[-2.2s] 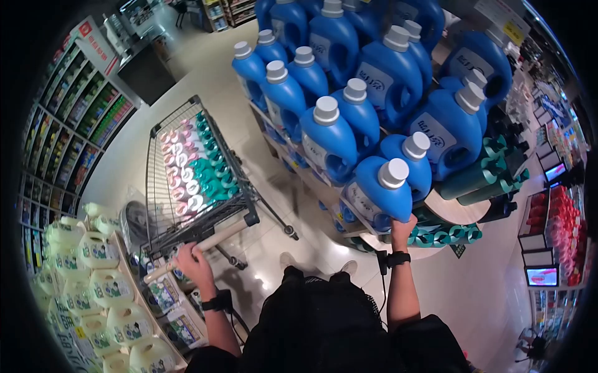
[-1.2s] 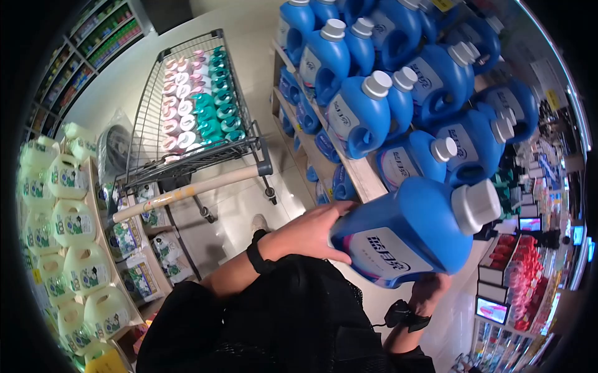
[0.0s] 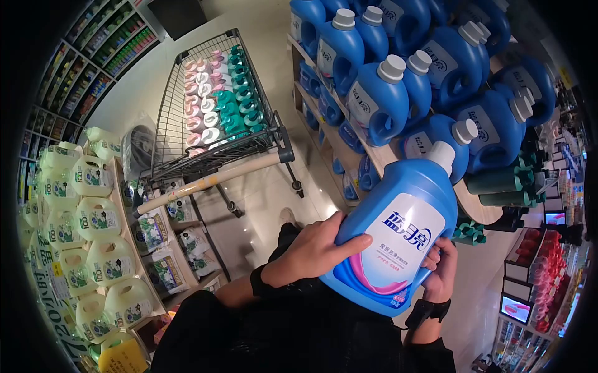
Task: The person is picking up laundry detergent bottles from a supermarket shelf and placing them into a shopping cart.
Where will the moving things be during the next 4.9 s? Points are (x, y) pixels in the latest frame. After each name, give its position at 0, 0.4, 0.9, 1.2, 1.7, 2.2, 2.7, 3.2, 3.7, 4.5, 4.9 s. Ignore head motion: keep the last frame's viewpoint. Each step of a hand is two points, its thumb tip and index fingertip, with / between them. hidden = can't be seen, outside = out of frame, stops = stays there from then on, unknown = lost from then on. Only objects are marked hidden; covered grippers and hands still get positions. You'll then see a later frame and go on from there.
blue detergent bottle with purple badge: (397, 233) (399, 236) (392, 233) (394, 231) (386, 222) (392, 208) (389, 208) (446, 232) (419, 230) (417, 234) (424, 241)
left hand: (368, 235)/(346, 230) (371, 239)/(351, 234) (356, 227)/(352, 231) (353, 224)/(359, 226) (342, 204)/(356, 205) (380, 232)/(379, 204) (399, 230)/(395, 228) (432, 273)/(423, 261) (379, 215)/(362, 225) (381, 198)/(364, 206) (391, 199)/(376, 207)
right hand: (437, 236)/(441, 246) (439, 243)/(442, 254) (440, 239)/(444, 251) (441, 234)/(444, 247) (432, 222)/(433, 227) (410, 214)/(388, 202) (377, 249)/(376, 222) (408, 263)/(417, 235) (431, 296)/(431, 240) (451, 305)/(442, 263) (459, 312)/(448, 268)

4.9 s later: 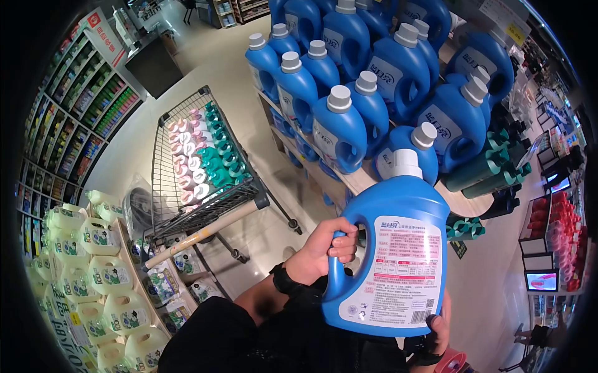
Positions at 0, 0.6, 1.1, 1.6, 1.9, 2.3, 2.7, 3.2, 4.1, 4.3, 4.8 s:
blue detergent bottle with purple badge: (389, 254) (426, 272) (417, 254) (383, 226) (382, 228) (397, 197) (389, 185) (381, 174) (384, 181) stops
left hand: (350, 223)/(335, 233) (398, 245)/(391, 250) (389, 231)/(379, 238) (380, 256)/(374, 257) (372, 264)/(367, 251) (392, 255)/(385, 247) (266, 214)/(259, 210) (246, 199)/(240, 205) (232, 198)/(229, 205) (227, 196)/(224, 203) (214, 185)/(211, 190)
right hand: (437, 313)/(428, 273) (451, 335)/(448, 311) (433, 312)/(426, 280) (385, 258)/(374, 264) (366, 243)/(360, 253) (397, 225)/(385, 220) (405, 207)/(414, 215) (400, 199)/(401, 202) (402, 203)/(407, 193) (406, 200)/(409, 195) (410, 202)/(409, 199)

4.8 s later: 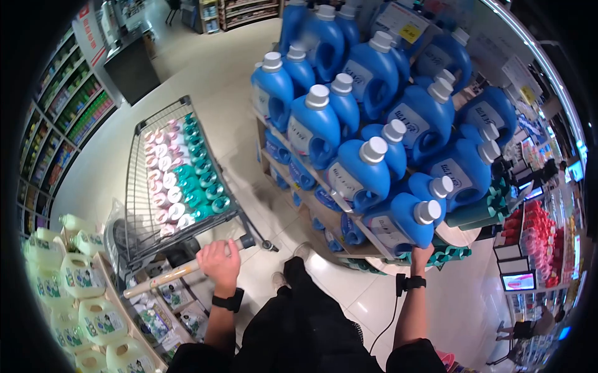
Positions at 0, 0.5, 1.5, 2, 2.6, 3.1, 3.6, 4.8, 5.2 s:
blue detergent bottle with green badge: (313, 127) (313, 127) (313, 127) (319, 121) (308, 130) (315, 109) (333, 137) (365, 261) (378, 283)
left hand: (229, 237)/(226, 244) (218, 225)/(216, 231) (304, 139)/(299, 131) (304, 123)/(312, 93) (295, 131)/(304, 99) (298, 105)/(296, 65) (306, 121)/(320, 119) (344, 269)/(336, 241) (361, 295)/(353, 260)
right hand: (417, 238)/(416, 236) (418, 236)/(417, 235) (396, 260)/(398, 263) (317, 144)/(336, 124) (320, 145)/(338, 125) (332, 120)/(346, 99) (370, 138)/(378, 127) (402, 272)/(410, 252) (412, 298)/(417, 281)

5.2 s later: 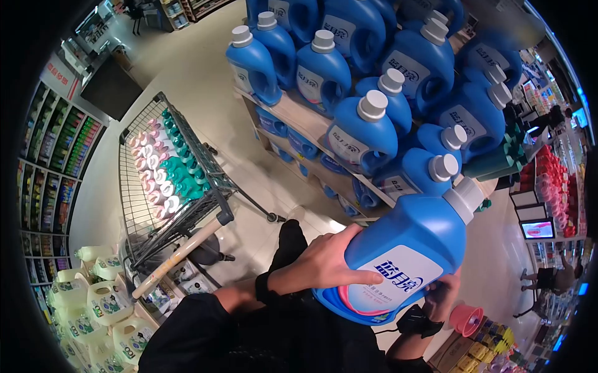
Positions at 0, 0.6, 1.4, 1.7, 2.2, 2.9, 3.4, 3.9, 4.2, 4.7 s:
blue detergent bottle with green badge: (397, 256) (401, 266) (406, 269) (408, 269) (392, 237) (390, 241) (387, 244) (385, 255) (386, 254) (407, 206)
blue detergent bottle with white cap: (252, 67) (252, 67) (252, 67) (252, 67) (252, 67) (252, 66) (272, 73) (304, 85) stops
left hand: (378, 279)/(364, 235) (379, 291)/(369, 245) (363, 302)/(368, 251) (360, 296)/(378, 238) (317, 162)/(325, 155) (279, 69)/(275, 73) (302, 81)/(299, 82) (331, 101)/(333, 109) (326, 131)/(322, 125) (363, 229)/(366, 182)
right hand: (437, 270)/(441, 248) (437, 279)/(445, 259) (443, 280)/(456, 261) (443, 284)/(455, 267) (423, 259)/(437, 227) (401, 249)/(415, 231) (400, 255)/(414, 237) (400, 271)/(413, 251) (399, 269)/(417, 248) (461, 242)/(468, 227)

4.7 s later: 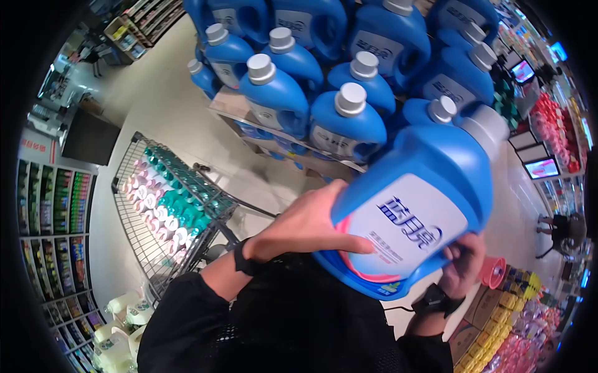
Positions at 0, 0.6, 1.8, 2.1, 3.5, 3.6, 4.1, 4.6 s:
blue detergent bottle with green badge: (411, 207) (402, 218) (231, 138) (190, 95) (210, 73) (209, 71) (208, 75) (217, 72)
left hand: (369, 253)/(365, 197) (368, 251)/(358, 212) (204, 136)/(200, 126) (172, 89)/(162, 83) (206, 66)/(194, 57) (206, 68)/(194, 58) (210, 73)/(194, 66) (204, 84)/(193, 81)
right hand: (468, 239)/(475, 220) (450, 231)/(455, 219) (260, 154)/(261, 112) (209, 106)/(210, 75) (229, 83)/(226, 57) (228, 84)/(226, 57) (214, 96)/(223, 66) (375, 92)/(373, 84)

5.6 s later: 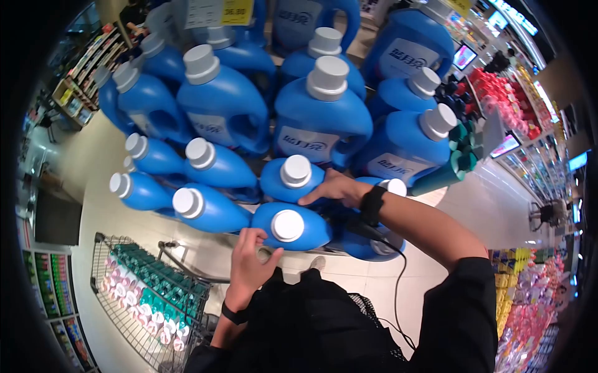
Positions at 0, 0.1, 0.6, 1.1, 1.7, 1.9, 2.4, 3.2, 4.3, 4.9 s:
blue detergent bottle with green badge: (295, 181) (299, 180) (301, 182) (298, 183) (294, 163) (270, 135) (191, 110) (301, 255) (313, 270) (304, 270)
left hand: (282, 246)/(269, 233) (284, 245)/(271, 234) (266, 205)/(260, 189) (279, 169)/(276, 171) (250, 145)/(254, 153) (210, 138)/(227, 140) (214, 289)/(180, 185) (259, 300)/(254, 266) (248, 299)/(264, 271) (232, 297)/(251, 275)
right hand: (308, 199)/(321, 173) (311, 196)/(329, 178) (318, 202)/(321, 175) (324, 204)/(325, 186) (326, 186)/(330, 161) (322, 141)/(321, 123) (248, 102)/outside (362, 243)/(360, 235) (372, 252)/(376, 254) (359, 261)/(357, 252)

